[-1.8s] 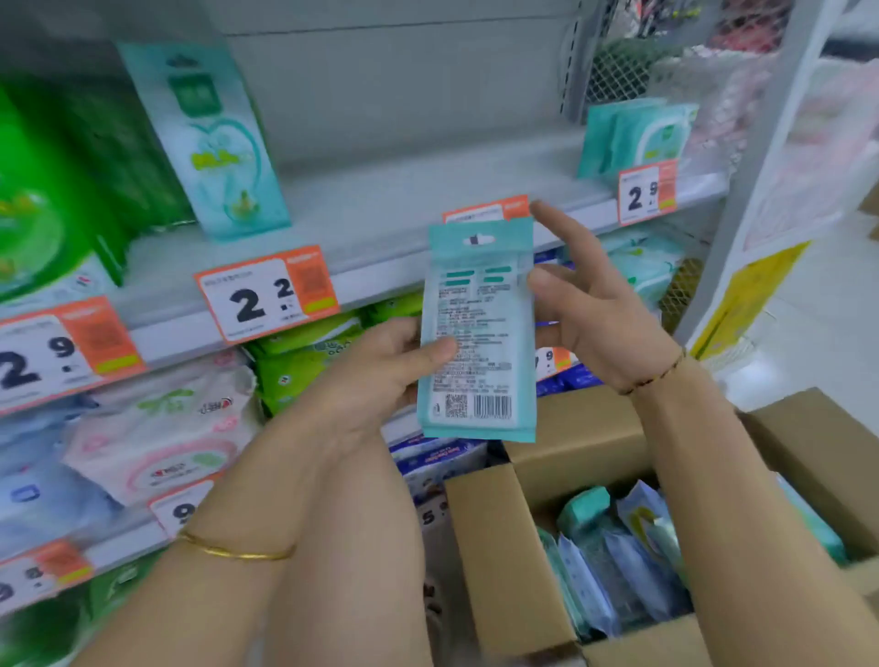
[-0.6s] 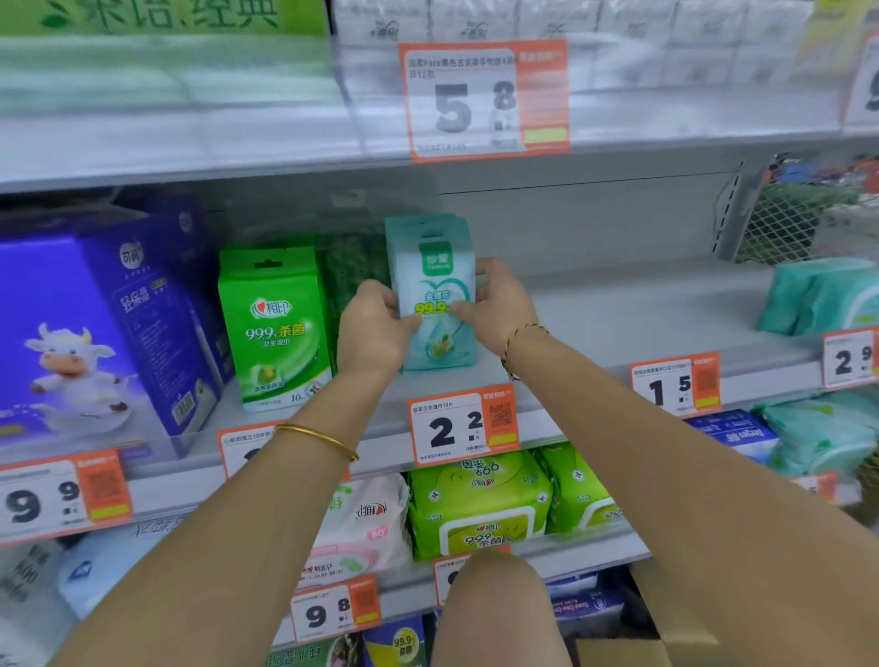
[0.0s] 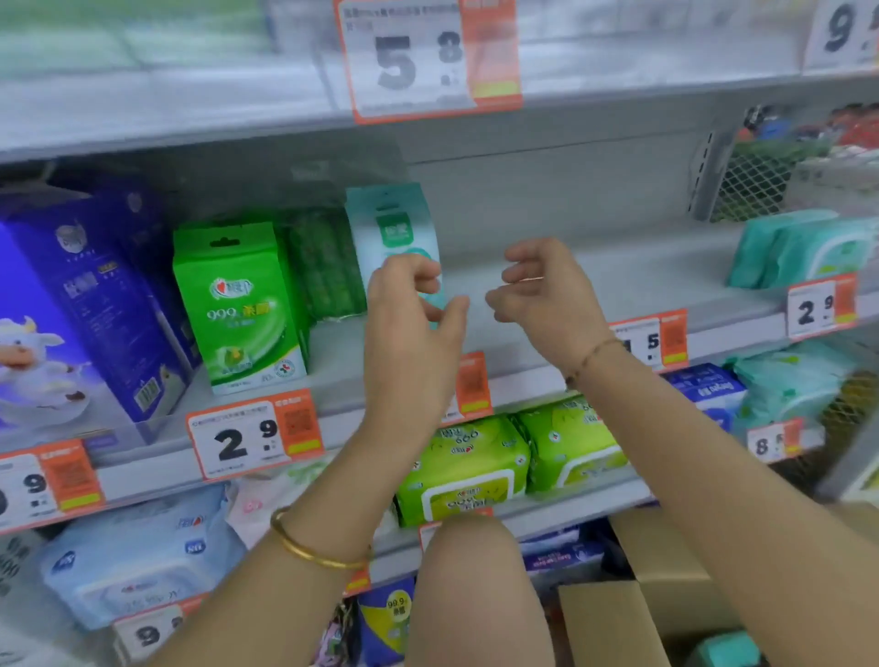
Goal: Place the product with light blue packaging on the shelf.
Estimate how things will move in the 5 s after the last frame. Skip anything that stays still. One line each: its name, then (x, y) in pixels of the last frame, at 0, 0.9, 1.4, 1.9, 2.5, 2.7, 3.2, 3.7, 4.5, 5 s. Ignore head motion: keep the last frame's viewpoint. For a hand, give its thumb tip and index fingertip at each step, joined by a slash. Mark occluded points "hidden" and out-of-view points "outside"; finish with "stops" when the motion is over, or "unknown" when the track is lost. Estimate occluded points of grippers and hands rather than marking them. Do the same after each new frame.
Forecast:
light blue flat wipes pouch: hidden outside outside (761, 612) (567, 425) (503, 329) (407, 277) stops
left hand: (459, 296)/(444, 266) (704, 624)/(707, 614) (690, 619)/(694, 611) outside/(712, 528) (552, 416)/(540, 383) (472, 320)/(489, 317) (387, 297)/(373, 286) (382, 291)/(346, 268) (699, 608)/(696, 583) (688, 598)/(687, 577)
right hand: (486, 296)/(502, 258) outside outside (751, 536)/(730, 538) (585, 432)/(558, 415) (514, 339)/(505, 325) (426, 292)/(437, 270) (440, 295)/(472, 269) outside outside

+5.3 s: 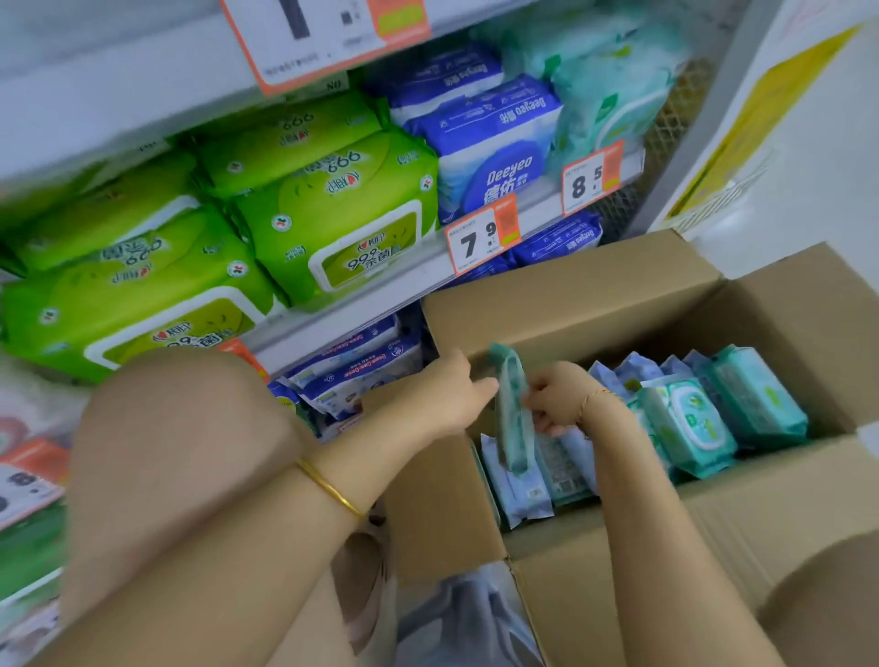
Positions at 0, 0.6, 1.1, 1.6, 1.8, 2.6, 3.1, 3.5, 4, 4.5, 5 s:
light blue flat wipes pouch: (512, 408) (238, 155) hidden outside outside hidden hidden hidden outside stops
light blue flat wipes pouch: hidden hidden hidden hidden hidden hidden (483, 457) (489, 435) (460, 340) (188, 336) outside
left hand: (496, 374)/(470, 358) (55, 40)/(76, 23) unknown
right hand: (531, 400)/(532, 411) (241, 173)/(239, 97) unknown

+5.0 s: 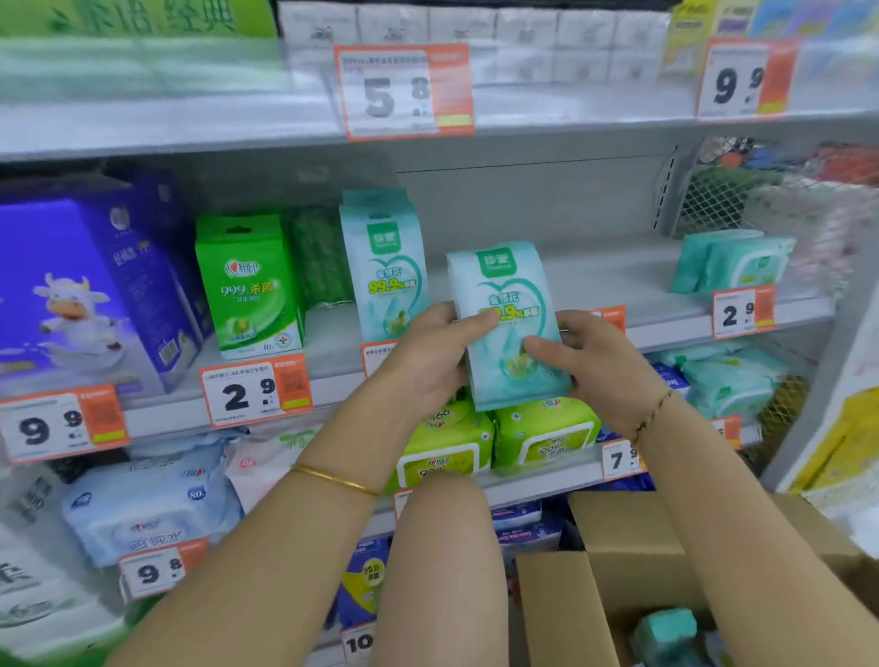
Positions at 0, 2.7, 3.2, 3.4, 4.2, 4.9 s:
light blue flat wipes pouch: (507, 325) (429, 213) stops
left hand: (497, 318)/(504, 309) (421, 255)/(438, 260) (474, 281)/(490, 283) (556, 367)/(569, 362) (672, 565)/(673, 557) (666, 566)/(668, 559)
right hand: (522, 344)/(520, 335) (440, 227)/(451, 215) (467, 242)/(483, 212) (573, 301)/(566, 265) outside outside

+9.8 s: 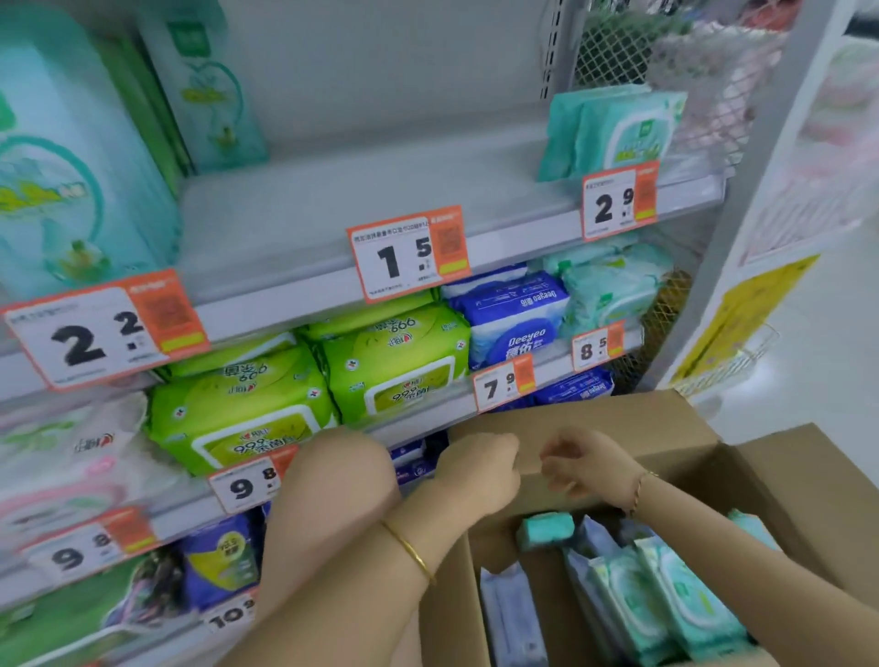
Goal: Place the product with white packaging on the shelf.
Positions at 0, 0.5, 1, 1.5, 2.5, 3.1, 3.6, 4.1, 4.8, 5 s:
teal wipes pack with white lid: (691, 594) (691, 594) (691, 594) (691, 594) (601, 574) (584, 471) (592, 319) (550, 6) (568, 99) (568, 103)
open cardboard box: (632, 564) (632, 564) (629, 617) (573, 649) (586, 662) stops
left hand: (508, 460)/(507, 451) (530, 539)/(535, 531) (484, 573)/(488, 570) (429, 595)/(425, 597) (537, 572)/(527, 551) (551, 450)/(558, 423) (563, 314)/(550, 291) (537, 16)/outside (554, 119)/(565, 97) (543, 125)/(559, 101)
right hand: (545, 463)/(545, 461) (628, 563)/(625, 562) (655, 636)/(645, 626) (576, 657)/(570, 649) (582, 597)/(613, 524) (630, 432)/(607, 420) (615, 312)/(614, 303) (682, 32)/(678, 17) (632, 106)/(640, 83) (634, 112)/(645, 71)

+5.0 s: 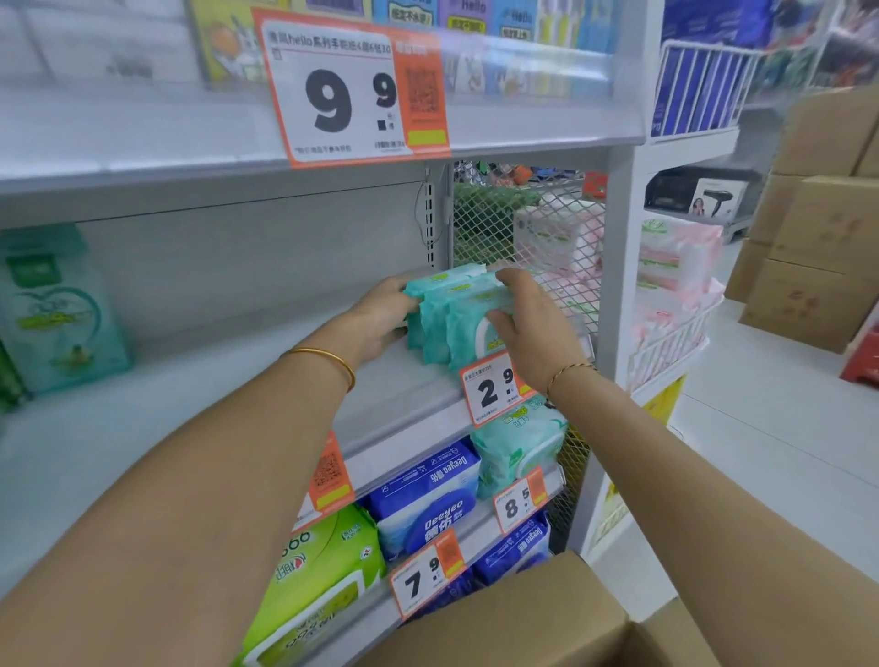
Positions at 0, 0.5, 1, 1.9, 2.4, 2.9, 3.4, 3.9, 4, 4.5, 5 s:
teal wipes pack with white lid: outside outside outside outside (370, 354) (399, 265) (414, 284) hidden hidden hidden hidden
left hand: (422, 312)/(434, 288) (589, 652)/(623, 620) outside outside/(522, 638) (375, 350)/(352, 312) (405, 281)/(377, 259) (409, 310)/(414, 285) outside outside outside outside
right hand: (497, 307)/(499, 272) (659, 625)/(631, 602) outside (573, 648)/(560, 622) (518, 333)/(517, 312) (463, 291)/(468, 299) (461, 290)/(465, 299) (591, 630)/(568, 588) outside outside outside

